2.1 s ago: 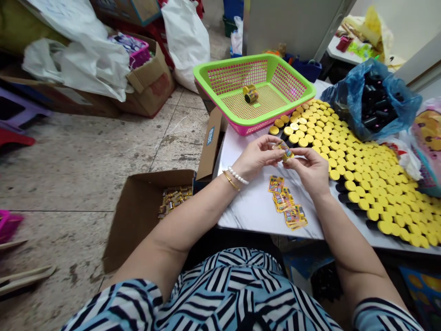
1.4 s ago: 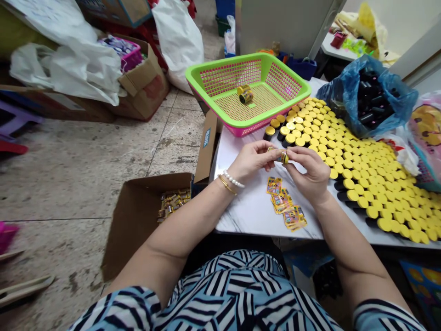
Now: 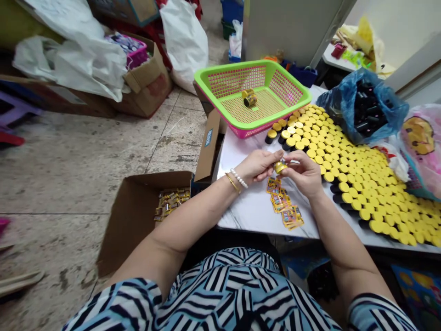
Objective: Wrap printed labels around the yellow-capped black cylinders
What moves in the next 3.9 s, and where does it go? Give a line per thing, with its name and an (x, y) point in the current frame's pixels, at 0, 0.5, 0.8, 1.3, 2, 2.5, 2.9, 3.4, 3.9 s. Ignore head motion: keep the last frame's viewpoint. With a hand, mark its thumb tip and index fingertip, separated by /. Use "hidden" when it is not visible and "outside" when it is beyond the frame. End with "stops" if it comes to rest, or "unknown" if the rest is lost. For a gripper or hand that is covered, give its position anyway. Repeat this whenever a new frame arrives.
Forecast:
yellow-capped black cylinder with printed label: (279, 167) (266, 143) (253, 104) (262, 109) stops
yellow printed label sleeve: (274, 186) (274, 186) (274, 186) (279, 188) (279, 169) (286, 166) (295, 163) (293, 164) (284, 163)
left hand: (287, 148)/(277, 168) (291, 131)/(279, 134) (286, 127)/(284, 113) (279, 181)/(279, 182) (283, 175)/(274, 173) (284, 175)/(276, 171) (293, 165)/(284, 168) (293, 167)/(283, 169) (285, 164)/(275, 165)
right hand: (283, 172)/(285, 164) (299, 160)/(304, 145) (307, 162)/(312, 159) (307, 160)/(312, 159) (280, 173)/(287, 176) (289, 171)/(285, 166) (291, 166)/(292, 168) (291, 167)/(293, 170) (285, 167)/(285, 168)

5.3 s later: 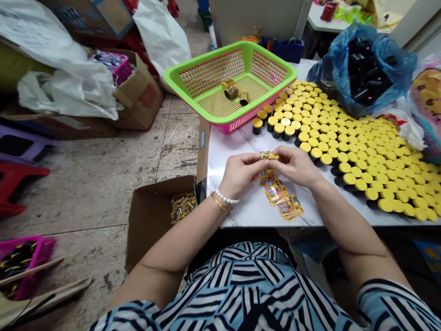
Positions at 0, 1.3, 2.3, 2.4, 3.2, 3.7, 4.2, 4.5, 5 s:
yellow-capped black cylinder: hidden (276, 149) (268, 156) (267, 155) (267, 157) (264, 154) (261, 160) (258, 163) (256, 165)
yellow printed label sleeve: (269, 156) (263, 152) (260, 155) (259, 154) (262, 156) (260, 153) (257, 161) (256, 164) (255, 165)
left hand: (270, 160)/(266, 161) (258, 152)/(261, 151) (266, 159)/(267, 146) (264, 155)/(265, 144) (267, 157)/(264, 149) (265, 156)/(263, 148) (261, 152)/(262, 157) (259, 146)/(257, 161) (255, 143)/(259, 170)
right hand: (267, 162)/(271, 160) (277, 154)/(283, 142) (270, 165)/(272, 147) (271, 164)/(272, 147) (270, 159)/(272, 152) (266, 164)/(271, 152) (263, 171)/(268, 158) (259, 171)/(262, 160) (261, 170)/(259, 158)

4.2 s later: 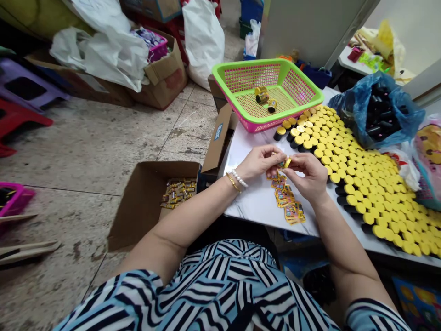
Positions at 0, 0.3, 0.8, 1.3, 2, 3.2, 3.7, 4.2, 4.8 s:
yellow printed label sleeve: hidden hidden hidden hidden (273, 172) (285, 167) (289, 161) stops
left hand: (290, 155)/(285, 160) (288, 150)/(279, 163) (286, 146)/(279, 171) (287, 147)/(287, 167) (275, 174)/(274, 170) (286, 159)/(284, 152) (288, 157)/(285, 164) (287, 157)/(282, 162) (287, 157)/(280, 162)
right hand: (284, 173)/(291, 162) (280, 172)/(285, 163) (282, 171)/(284, 161) (286, 167)/(285, 165) (300, 160)/(301, 163) (286, 165)/(287, 171) (297, 155)/(293, 163) (293, 159)/(291, 164) (291, 159)/(291, 166)

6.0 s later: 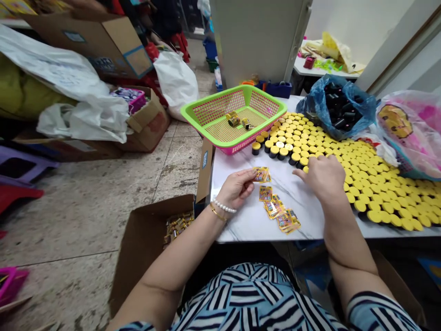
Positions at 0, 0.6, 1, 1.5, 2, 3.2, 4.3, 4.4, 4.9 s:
yellow printed label sleeve: (261, 173) (262, 171) (262, 169) (263, 171) (264, 171) (263, 171) (266, 176) (266, 178) (253, 151)
yellow-capped black cylinder: hidden (302, 170) (285, 161) (276, 170) (275, 170) (267, 171) (269, 176) (269, 178) (251, 165)
left hand: (259, 172)/(259, 173) (256, 171)/(258, 170) (258, 171)/(257, 169) (257, 168)/(256, 169) (256, 167)/(257, 169) (262, 176)/(261, 168) (259, 166)/(260, 176) (259, 165)/(260, 174) (258, 155)/(255, 165)
right hand: (291, 170)/(304, 168) (306, 167)/(304, 166) (283, 167)/(281, 157) (270, 173)/(274, 165) (268, 176)/(273, 166) (264, 182)/(269, 170) (264, 178)/(267, 171) (263, 180)/(265, 171) (267, 177)/(267, 162)

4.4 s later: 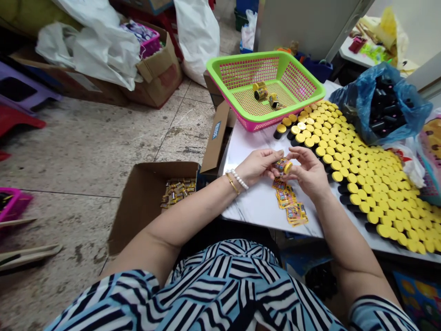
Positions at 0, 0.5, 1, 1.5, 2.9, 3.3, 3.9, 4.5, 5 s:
yellow printed label sleeve: (281, 165) (274, 133) (268, 101) stops
yellow-capped black cylinder: (285, 166) (269, 148) (268, 103) stops
yellow printed label sleeve: (285, 165) (285, 165) (290, 162) (288, 165) (296, 161) (298, 159) (291, 158) (288, 159) (288, 158)
yellow-capped black cylinder: hidden hidden hidden hidden hidden hidden hidden (327, 162) (318, 160)
left hand: (287, 150)/(283, 161) (293, 139)/(283, 149) (289, 164)/(286, 159) (285, 164)/(283, 163) (289, 154)/(284, 157) (286, 151)/(279, 153) (289, 163)/(285, 160) (288, 159)/(283, 161) (285, 157)/(284, 156)
right hand: (288, 167)/(290, 158) (294, 166)/(297, 150) (329, 175)/(348, 175) (331, 178)/(341, 176) (296, 154)/(291, 162) (297, 152)/(291, 162) (289, 159)/(286, 165) (310, 166)/(324, 171) (320, 162)/(325, 152)

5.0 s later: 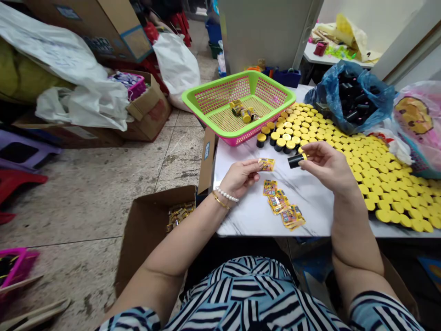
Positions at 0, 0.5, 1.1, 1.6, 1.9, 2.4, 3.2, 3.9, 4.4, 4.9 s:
yellow printed label sleeve: (266, 165) (263, 163) (264, 162) (271, 159) (263, 161) (263, 167) (264, 166) (265, 173) (269, 168) (268, 174)
yellow-capped black cylinder: (297, 160) (278, 161) (277, 162) (281, 159) (272, 162) (268, 168) (267, 166) (269, 175) (271, 170) (270, 175)
left hand: (266, 164)/(266, 163) (264, 163)/(262, 160) (263, 162)/(263, 162) (262, 158)/(257, 155) (269, 166)/(267, 158) (269, 165)/(270, 160) (264, 161)/(265, 159) (268, 171)/(269, 169) stops
right hand: (299, 162)/(302, 152) (283, 163)/(285, 155) (277, 167)/(283, 157) (281, 163)/(289, 153) (274, 172)/(280, 158) (272, 177)/(274, 162) (270, 176)/(273, 165) (275, 175)/(274, 170) stops

